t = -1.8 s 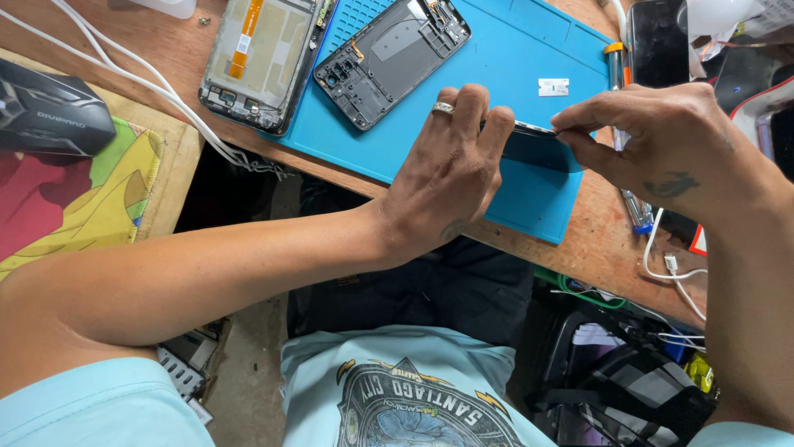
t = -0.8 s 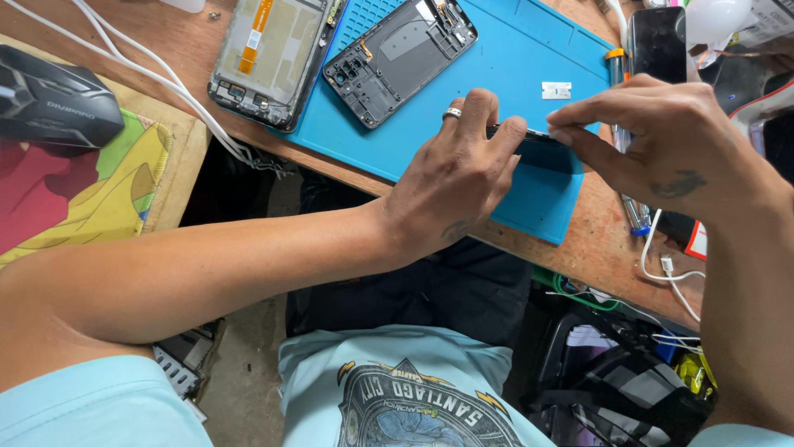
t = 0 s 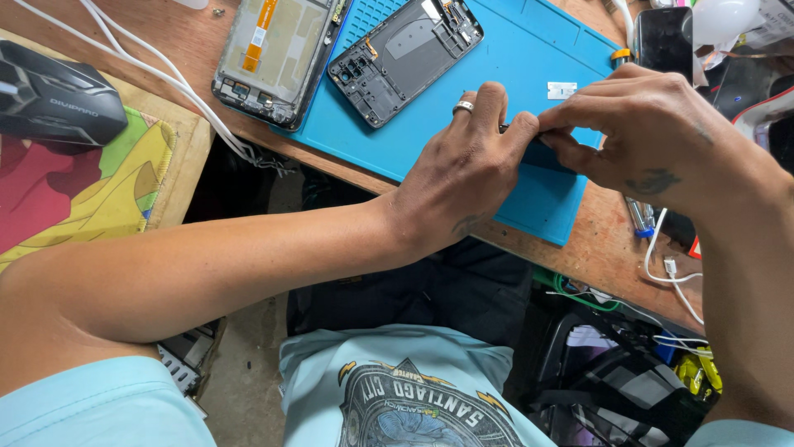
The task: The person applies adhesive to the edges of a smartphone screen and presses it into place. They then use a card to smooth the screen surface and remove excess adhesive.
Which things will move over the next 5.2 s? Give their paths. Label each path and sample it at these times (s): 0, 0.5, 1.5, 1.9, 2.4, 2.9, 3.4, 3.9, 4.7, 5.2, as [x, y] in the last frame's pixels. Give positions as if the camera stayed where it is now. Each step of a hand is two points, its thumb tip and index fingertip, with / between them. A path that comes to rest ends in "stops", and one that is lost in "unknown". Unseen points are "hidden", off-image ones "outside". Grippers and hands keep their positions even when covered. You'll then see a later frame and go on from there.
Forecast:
black smartphone screen: [541, 153] [543, 152] [553, 145] [565, 150] [570, 148] [567, 144] [565, 148] [564, 147] stops
purple printed plastic card: hidden hidden hidden hidden hidden hidden hidden [641, 161] [752, 156] [638, 134]
left hand: [498, 142]/[515, 118] [501, 139]/[514, 117] [501, 136]/[510, 128] [517, 156]/[517, 137] [516, 154]/[520, 132] [515, 155]/[520, 131] [514, 155]/[519, 133] [512, 157]/[520, 132] stops
right hand: [552, 156]/[544, 127] [564, 161]/[550, 124] [640, 73]/[637, 63] [691, 110]/[693, 96] [616, 159]/[628, 150] [626, 161]/[629, 153] [615, 171]/[625, 166] [654, 167]/[650, 160] [695, 180]/[707, 165] [591, 139]/[606, 130]

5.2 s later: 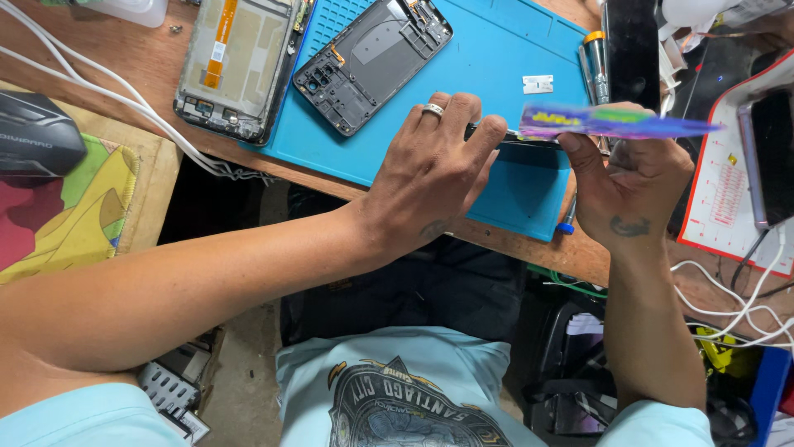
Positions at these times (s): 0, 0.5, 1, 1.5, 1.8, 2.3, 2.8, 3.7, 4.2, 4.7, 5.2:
black smartphone screen: [533, 140] [522, 135] [519, 139] [523, 138] [532, 143] [531, 146] [523, 144] [523, 152] [538, 158] [532, 155] [526, 148]
purple printed plastic card: [614, 122] [537, 172] [525, 180] [526, 175] [553, 170] [660, 159] [585, 210] [640, 112] [728, 122] [617, 158] [603, 147]
left hand: [483, 155]/[491, 126] [487, 167]/[494, 126] [482, 172]/[488, 137] [477, 167]/[485, 138] [466, 152]/[481, 135] [467, 146]/[480, 137] [462, 155]/[487, 136] [466, 160]/[486, 145] [465, 166]/[488, 149] [475, 160]/[491, 148] [470, 157]/[493, 142]
right hand: [566, 129]/[582, 119] [551, 146]/[556, 130] [552, 151]/[547, 137] [568, 154]/[556, 137] [584, 151]/[575, 142] [602, 142]/[603, 136] [558, 175]/[568, 141] [580, 159]/[587, 136] [618, 156]/[632, 140] [562, 160]/[575, 148] [532, 151]/[540, 139]

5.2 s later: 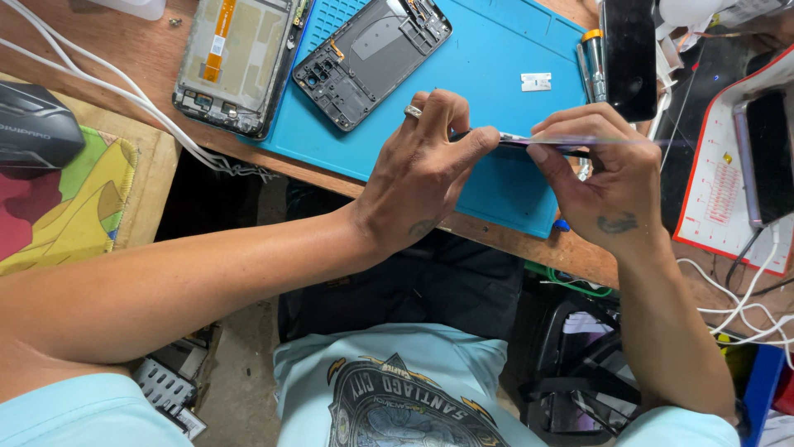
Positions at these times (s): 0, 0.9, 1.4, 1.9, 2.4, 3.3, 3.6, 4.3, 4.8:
black smartphone screen: [525, 143] [545, 116] [538, 114] [530, 111] [548, 111] [550, 101] [558, 95] [577, 116] [573, 143]
purple printed plastic card: [602, 142] [681, 181] [654, 226] outside outside outside [726, 66] [655, 96] outside
left hand: [468, 152]/[491, 136] [506, 147]/[515, 106] [570, 159]/[600, 104] [634, 141]/[704, 102] [654, 155]/[706, 105] [640, 153]/[670, 113] [634, 156]/[636, 136] [583, 151]/[587, 51] [548, 176]/[612, 75]
right hand: [531, 146]/[539, 134] [560, 136]/[582, 135] [561, 155]/[577, 153] [737, 171]/[771, 155] [696, 157]/[720, 144] [661, 146]/[695, 135] [652, 126]/[686, 116] [631, 132]/[667, 119] [656, 138]/[672, 134]

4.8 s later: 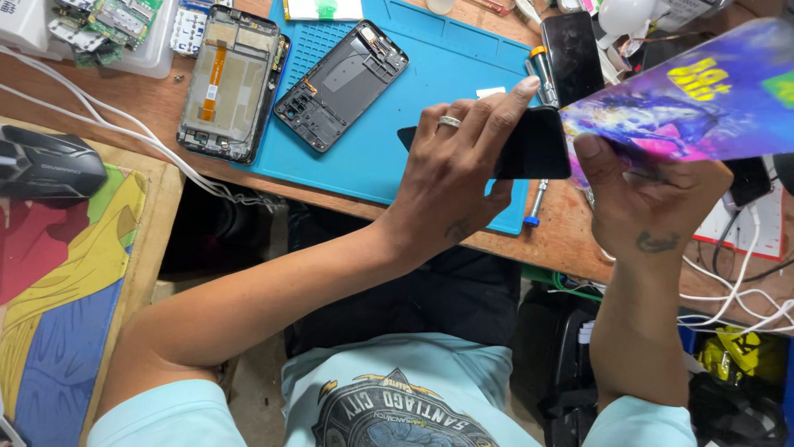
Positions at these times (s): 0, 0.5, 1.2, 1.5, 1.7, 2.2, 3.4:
black smartphone screen: [511, 147] [488, 160] [467, 159] stops
purple printed plastic card: [695, 102] [654, 100] [630, 140] [636, 130] [629, 125] [614, 144] [604, 130]
left hand: [501, 178]/[524, 86] [469, 185]/[517, 96] [416, 169]/[459, 116] [417, 176]/[461, 115] [414, 179]/[459, 118] stops
right hand: [581, 134]/[596, 129] [547, 142]/[563, 130] [546, 150]/[567, 138] [556, 148]/[574, 131] [569, 137]/[594, 124] [554, 147]/[572, 157] [544, 145]/[560, 123]

